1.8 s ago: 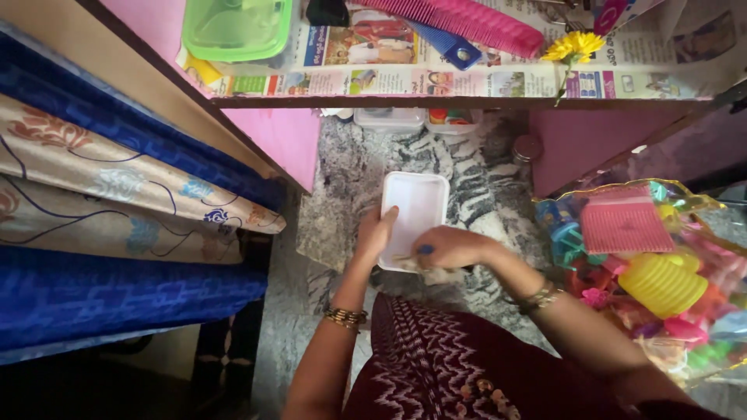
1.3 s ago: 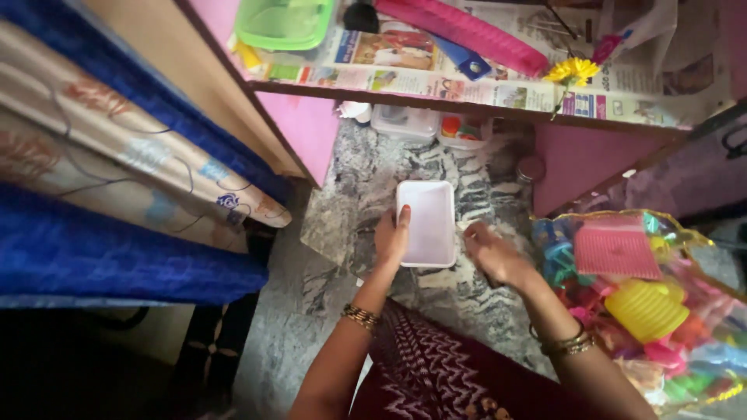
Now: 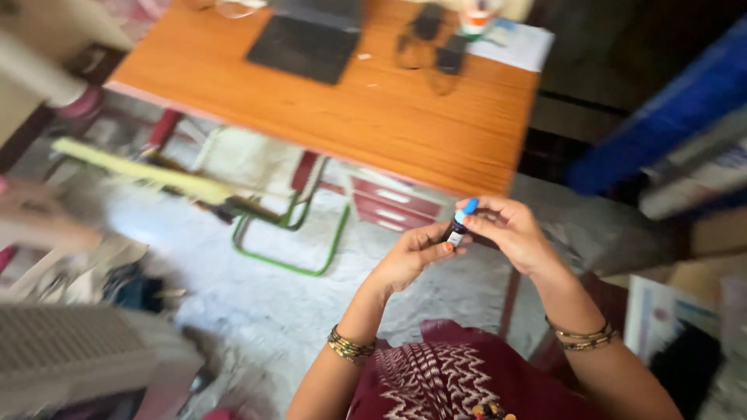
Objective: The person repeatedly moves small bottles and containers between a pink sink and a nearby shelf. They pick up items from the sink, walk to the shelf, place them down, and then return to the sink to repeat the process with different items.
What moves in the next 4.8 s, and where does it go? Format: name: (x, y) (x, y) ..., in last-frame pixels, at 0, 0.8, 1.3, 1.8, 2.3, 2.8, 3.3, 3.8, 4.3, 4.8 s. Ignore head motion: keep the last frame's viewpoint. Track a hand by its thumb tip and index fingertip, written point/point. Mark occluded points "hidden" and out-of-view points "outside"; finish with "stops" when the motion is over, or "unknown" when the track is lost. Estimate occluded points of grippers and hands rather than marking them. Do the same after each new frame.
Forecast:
small dark dropper bottle with light blue cap: (460, 225) (136, 257) (74, 226) outside outside outside outside outside outside outside
left hand: (451, 248)/(463, 227) (153, 279)/(145, 254) (96, 238)/(92, 230) (24, 165)/(21, 153) outside outside outside outside outside outside
right hand: (468, 222)/(461, 208) (131, 244)/(127, 244) (63, 227)/(58, 217) outside outside outside outside outside outside outside

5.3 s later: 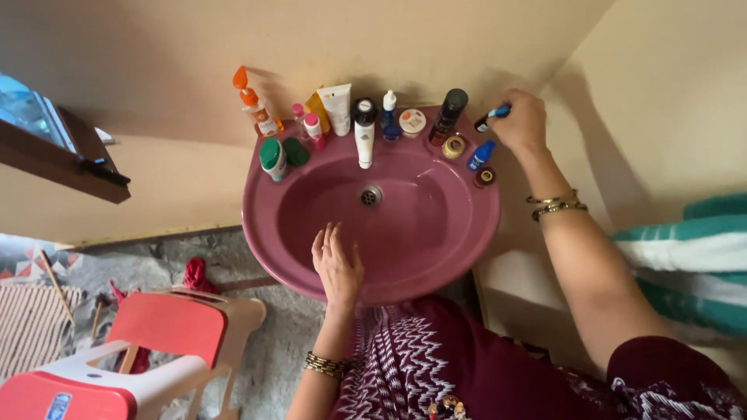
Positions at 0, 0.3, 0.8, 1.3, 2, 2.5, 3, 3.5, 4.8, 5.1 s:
small dark dropper bottle with light blue cap: (491, 117) (477, 128) (468, 136) (466, 142) (470, 141) (496, 142) (493, 193) (489, 190) (480, 181) (480, 181)
left hand: (353, 241)/(337, 223) (354, 249)/(338, 230) (352, 251)/(342, 235) (350, 252)/(342, 238) (351, 253)/(343, 238) (352, 253)/(344, 239) (352, 253)/(346, 239) (351, 253)/(345, 239) (289, 223)/(283, 209) (284, 216)/(280, 202)
right hand: (494, 116)/(501, 106) (477, 134)/(483, 120) (471, 144)/(473, 132) (471, 151)/(470, 137) (471, 150)/(470, 135) (496, 147)/(503, 135) (493, 196)/(496, 183) (492, 189)/(500, 171) (359, 162)/(370, 142) (358, 160)/(370, 140)

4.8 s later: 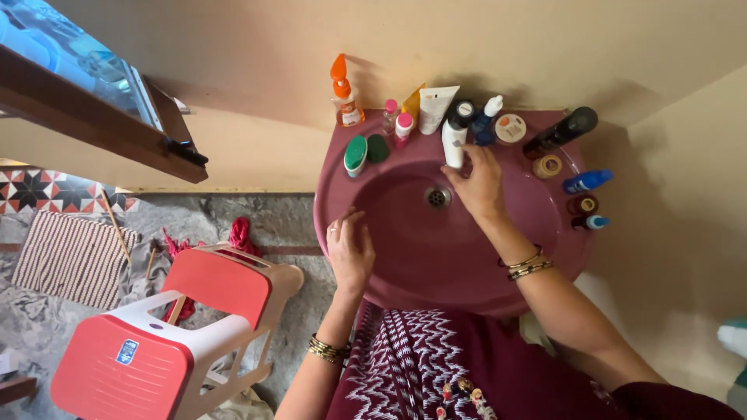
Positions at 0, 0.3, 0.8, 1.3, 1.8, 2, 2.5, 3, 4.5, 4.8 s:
left hand: (364, 227)/(360, 212) (359, 219)/(357, 204) (363, 234)/(362, 219) (380, 229)/(378, 212) (366, 233)/(365, 216) (366, 231)/(364, 214) (373, 223)/(371, 206) (379, 221)/(377, 204) (395, 215)/(396, 197) (395, 212)/(396, 196)
right hand: (444, 168)/(460, 148) (444, 167)/(461, 146) (449, 250)/(452, 249) (492, 168)/(494, 162) (497, 101)/(493, 92) (494, 99)/(493, 92) (496, 102)/(498, 87) (489, 145)/(491, 133) (485, 166)/(512, 136) (485, 164)/(512, 133)

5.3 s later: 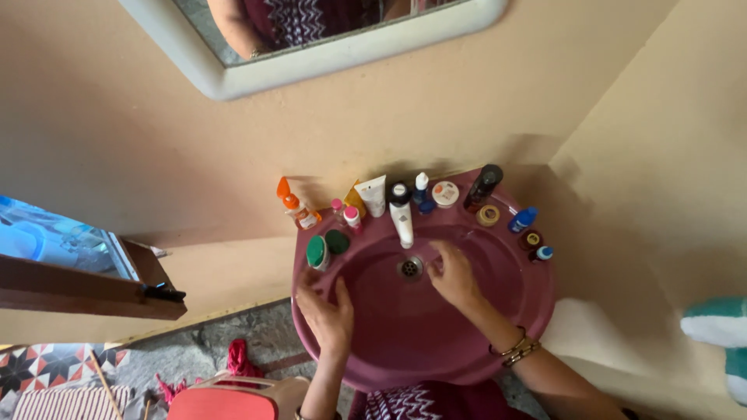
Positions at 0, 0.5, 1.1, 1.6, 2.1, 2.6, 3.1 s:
left hand: (340, 280)/(308, 267) (331, 262)/(303, 246) (326, 260)/(305, 246) (322, 276)/(292, 271) (371, 283)/(371, 278) (376, 293)/(418, 282) (423, 381)/(418, 394)
right hand: (430, 263)/(432, 242) (416, 286)/(417, 269) (402, 289)/(402, 271) (403, 290)/(402, 274) (418, 302)/(413, 291) (403, 328)/(405, 287) (533, 384)/(525, 353)

